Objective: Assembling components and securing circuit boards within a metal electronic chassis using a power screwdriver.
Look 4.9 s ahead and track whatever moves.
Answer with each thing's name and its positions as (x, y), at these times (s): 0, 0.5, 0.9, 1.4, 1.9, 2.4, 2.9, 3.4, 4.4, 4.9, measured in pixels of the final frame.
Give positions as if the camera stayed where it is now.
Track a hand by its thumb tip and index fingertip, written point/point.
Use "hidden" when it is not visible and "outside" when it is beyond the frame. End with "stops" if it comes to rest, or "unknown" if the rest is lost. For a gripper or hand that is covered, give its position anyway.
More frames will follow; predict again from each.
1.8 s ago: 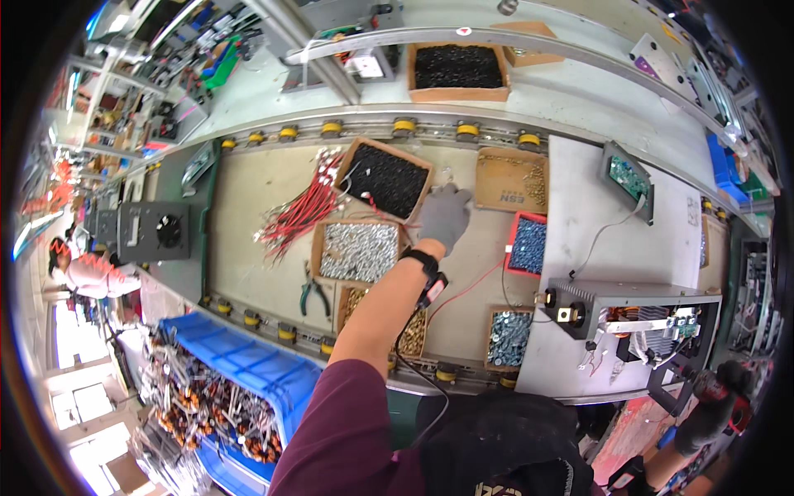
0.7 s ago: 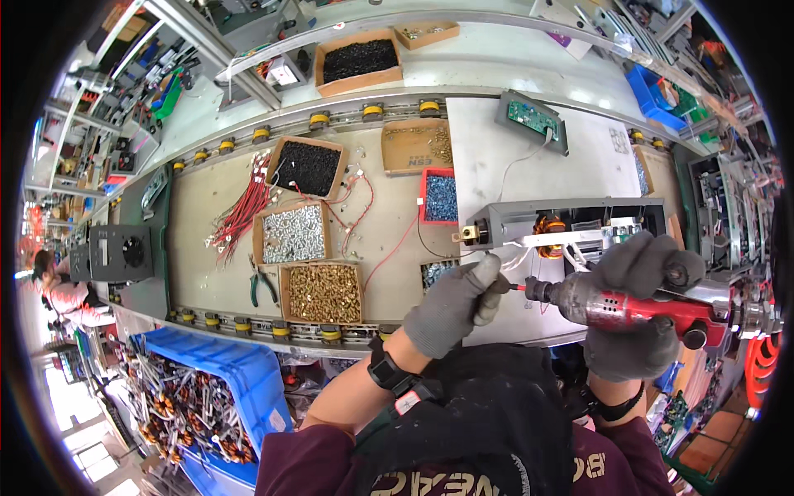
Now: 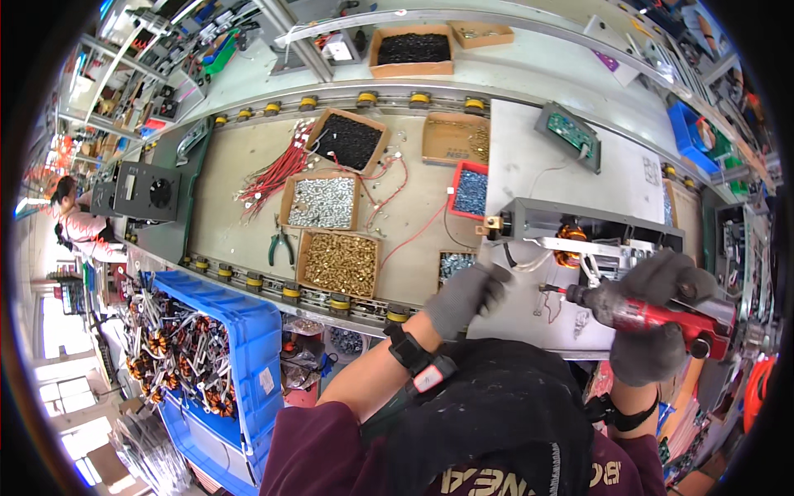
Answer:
red power screwdriver: (648, 317) (671, 296) (692, 310) (689, 297) (682, 275) (661, 259) (630, 230) (644, 246) hidden hidden
red wire with white connector: (416, 236) (413, 210) (348, 200) (548, 257) (558, 272) (526, 305) (530, 303) (526, 288) (526, 267) (526, 267)
left hand: (484, 253)/(496, 279) (378, 216)/(388, 221) (303, 181)/(312, 180) (516, 263)/(522, 236) (544, 277)/(542, 264) (537, 275)/(541, 268) (542, 272)/(542, 272) (534, 264)/(539, 271) (511, 242)/(503, 188) (524, 257)/(523, 210)
right hand: (673, 342)/(682, 281) (705, 317)/(710, 259) (717, 318)/(716, 278) (712, 315)/(721, 266) (695, 289)/(701, 251) (658, 274)/(670, 237) (600, 241)/(619, 220) (610, 251)/(624, 221) (634, 295)/(647, 272) outside

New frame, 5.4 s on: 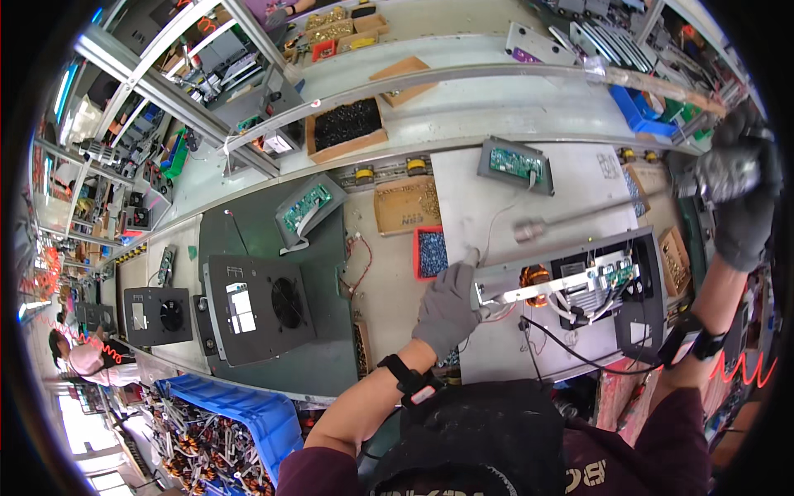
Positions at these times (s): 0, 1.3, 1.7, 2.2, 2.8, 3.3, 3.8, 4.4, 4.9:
dark gray metal chassis: (571, 285) (564, 287) (577, 288) (556, 293) (564, 294) (583, 326) (568, 339) (570, 325) (570, 325)
gray pneumatic wrench with long socket: (707, 177) (605, 267) (589, 34) outside outside stops
left hand: (484, 310)/(474, 257) (472, 301)/(472, 267) (474, 295)/(472, 266) (482, 295)/(482, 273) (469, 244)/(473, 205) (476, 352)/(464, 324) (521, 417)/(510, 389) (496, 406)/(484, 383) outside
right hand: (754, 172)/(738, 147) (641, 238)/(635, 241) outside outside (659, 322)/(650, 300) (626, 384)/(625, 384) (596, 401)/(606, 394) (596, 352)/(601, 333) (449, 414)/(437, 401)

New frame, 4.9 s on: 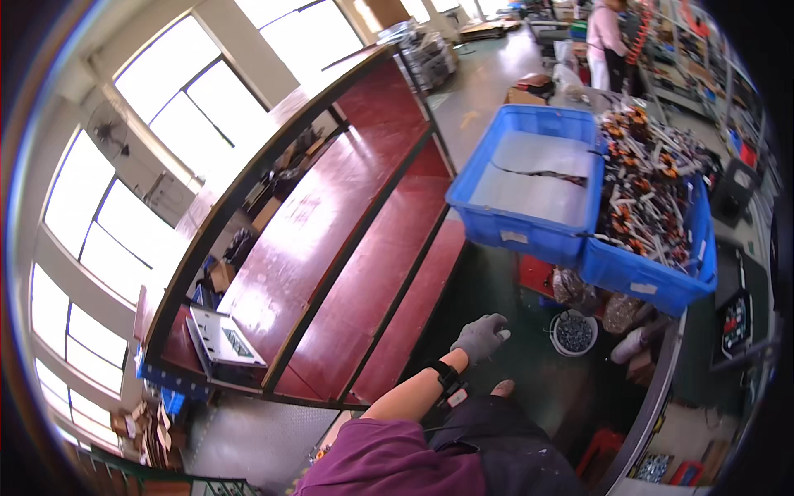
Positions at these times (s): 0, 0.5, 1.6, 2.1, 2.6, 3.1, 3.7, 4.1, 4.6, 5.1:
silver metal plate with green circuit board: (226, 337) (214, 327) (406, 212) (714, 330) hidden hidden hidden hidden hidden hidden
left hand: (507, 335)/(504, 324) (228, 337)/(208, 340) (378, 275)/(386, 256) (580, 276)/(613, 296) unknown
right hand: (608, 462)/(620, 455) (554, 332)/(555, 318) (558, 317)/(554, 309) (649, 417)/(677, 392) unknown

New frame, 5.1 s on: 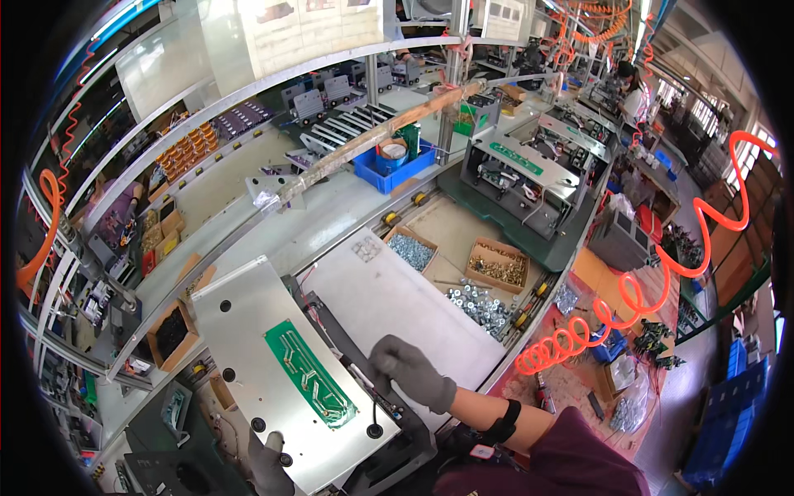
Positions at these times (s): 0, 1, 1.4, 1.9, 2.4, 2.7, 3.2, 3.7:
silver metal plate with green circuit board: (292, 372) (331, 388) (333, 388) (343, 394) (360, 373) (356, 380) stops
left hand: (280, 441)/(269, 409) (335, 438)/(320, 443) (345, 442)/(331, 452) (338, 444)/(340, 449) (282, 478)/(274, 477) (267, 469)/(264, 468) (263, 465)/(262, 463) (229, 419)/(227, 416)
right hand: (379, 361)/(375, 368) (366, 369)/(365, 362) (368, 363)/(364, 353) (386, 368)/(384, 356) (388, 366)/(379, 339) (381, 376)/(377, 346) (377, 380)/(376, 342) (377, 386)/(379, 348)

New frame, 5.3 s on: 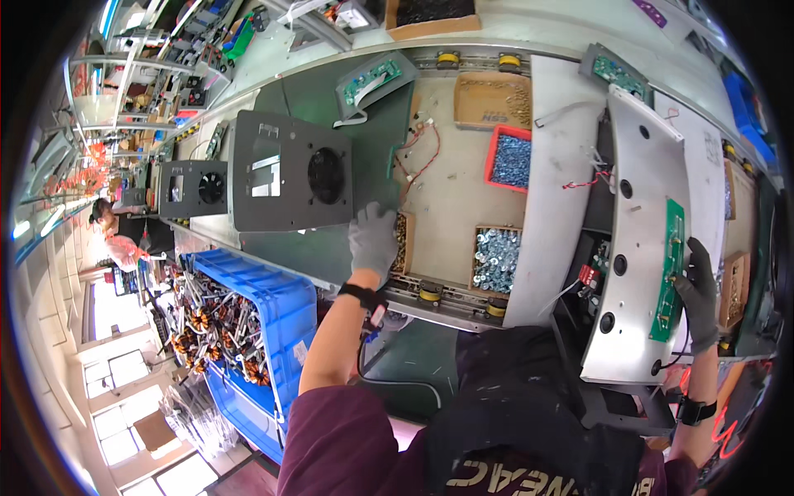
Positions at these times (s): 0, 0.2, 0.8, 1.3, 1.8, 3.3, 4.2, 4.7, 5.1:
red power screwdriver: hidden hidden hidden hidden (680, 426) (681, 316) (691, 253) (703, 263) (693, 271)
left hand: (393, 228)/(388, 222) (395, 243)/(395, 235) (385, 240)/(379, 234) (428, 224)/(424, 218) (582, 327)/(589, 325) (641, 226)/(624, 254) (616, 269)/(598, 230) (596, 301)/(576, 278) (577, 310)/(558, 282)
right hand: (678, 279)/(689, 241) (668, 275)/(685, 235) (661, 249)/(660, 228) (663, 262)/(660, 228) (686, 287)/(700, 266) (671, 358)/(696, 307) (697, 240)/(685, 248) (712, 251)/(698, 243) (701, 264)/(690, 249)

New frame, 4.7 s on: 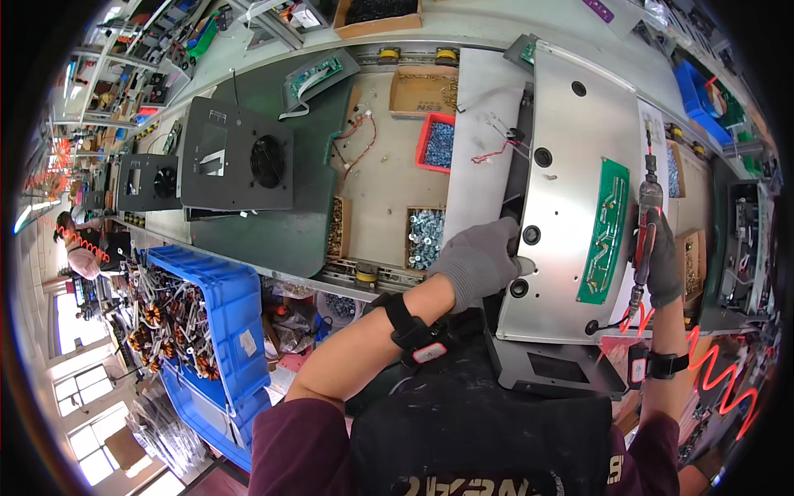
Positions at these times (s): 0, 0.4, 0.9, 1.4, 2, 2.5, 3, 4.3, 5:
red power screwdriver: (646, 229) (636, 238) (635, 223) (642, 229) (647, 412) (457, 392) (456, 384) (441, 411) (527, 404)
silver metal plate with green circuit board: (576, 198) (570, 208) (571, 201) (571, 200) (561, 220) (567, 205) (562, 206) (571, 205) (571, 205)
left hand: (528, 265)/(506, 245) (511, 276)/(490, 251) (512, 284)/(503, 263) (516, 290)/(519, 246) (501, 292)/(493, 265) (487, 277)/(489, 257) (498, 277)/(481, 266) (487, 364)/(469, 359) (466, 328)/(453, 313)
right hand: (655, 215)/(640, 211) (643, 229)/(632, 218) (644, 220)/(635, 205) (627, 175)/(614, 167) (643, 443)/(652, 397) (428, 417)/(463, 393) (427, 401)/(469, 383) (417, 431)/(460, 413) (501, 419)/(537, 405)

